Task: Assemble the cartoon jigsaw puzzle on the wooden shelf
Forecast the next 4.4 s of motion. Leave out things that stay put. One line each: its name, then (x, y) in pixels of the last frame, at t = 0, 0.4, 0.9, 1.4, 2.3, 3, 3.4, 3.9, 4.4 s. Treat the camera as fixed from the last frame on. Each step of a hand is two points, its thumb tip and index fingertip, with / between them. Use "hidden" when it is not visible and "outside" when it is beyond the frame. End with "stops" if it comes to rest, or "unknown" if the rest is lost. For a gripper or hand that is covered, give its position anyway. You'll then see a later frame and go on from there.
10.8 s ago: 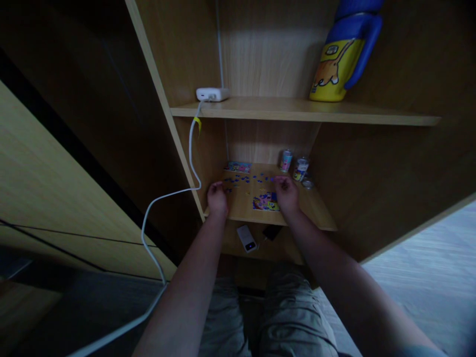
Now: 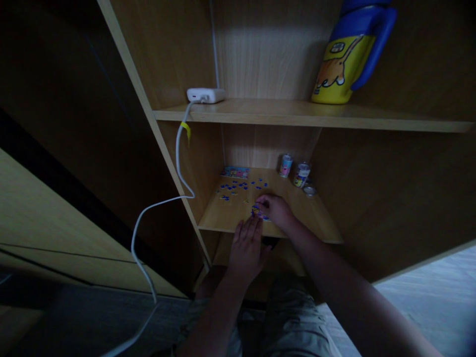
blue jigsaw piece: (257, 203) (261, 200) (261, 195) (265, 193) hidden hidden hidden hidden hidden
left hand: (268, 245)/(264, 219) (267, 244)/(263, 220) (267, 244)/(264, 219) (267, 243)/(264, 220) (264, 251)/(264, 223) (260, 251)/(263, 226) (265, 245)/(262, 225) stops
right hand: (258, 205)/(256, 205) (260, 201)/(260, 201) (262, 198)/(260, 196) (264, 193)/(265, 194) (284, 192)/(282, 192) (279, 195)/(276, 192) (277, 191)/(275, 189) (257, 190)/(255, 190) (260, 191)/(258, 191)

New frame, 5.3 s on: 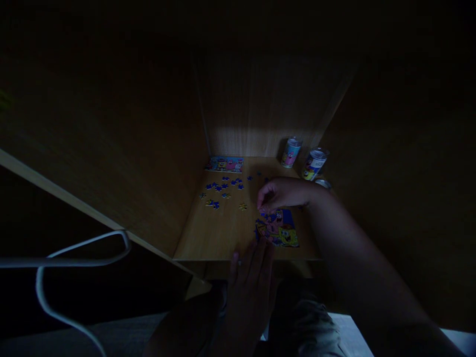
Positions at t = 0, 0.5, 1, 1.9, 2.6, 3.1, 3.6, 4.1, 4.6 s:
blue jigsaw piece: hidden hidden hidden hidden (281, 194) (278, 193) (277, 192) (249, 207) (248, 210)
right hand: (262, 215)/(259, 212) (262, 218)/(261, 214) (262, 218)/(261, 215) (261, 220)/(261, 217) (294, 195)/(297, 196) (281, 196)/(284, 194) (280, 196)/(279, 195) (251, 212)/(249, 207) (249, 213)/(247, 211)

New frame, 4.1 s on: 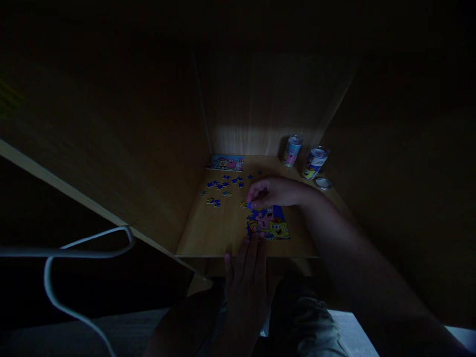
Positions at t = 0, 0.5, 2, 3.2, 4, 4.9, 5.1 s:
blue jigsaw piece: (250, 205) (249, 208) (249, 213) stops
right hand: (252, 209)/(249, 205) (249, 211)/(248, 209) (247, 214)/(248, 213) (262, 184)/(257, 185) (248, 202)/(241, 205) (267, 172)/(258, 167) (279, 170)/(274, 164)

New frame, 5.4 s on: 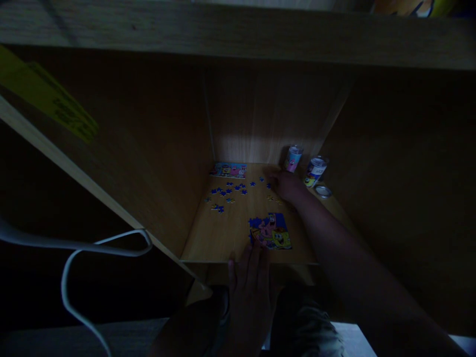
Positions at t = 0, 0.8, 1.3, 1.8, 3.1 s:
right hand: (272, 180)/(267, 178) (255, 192)/(245, 193) (251, 195)/(247, 194) (258, 184)/(251, 181) (255, 188)/(246, 187)

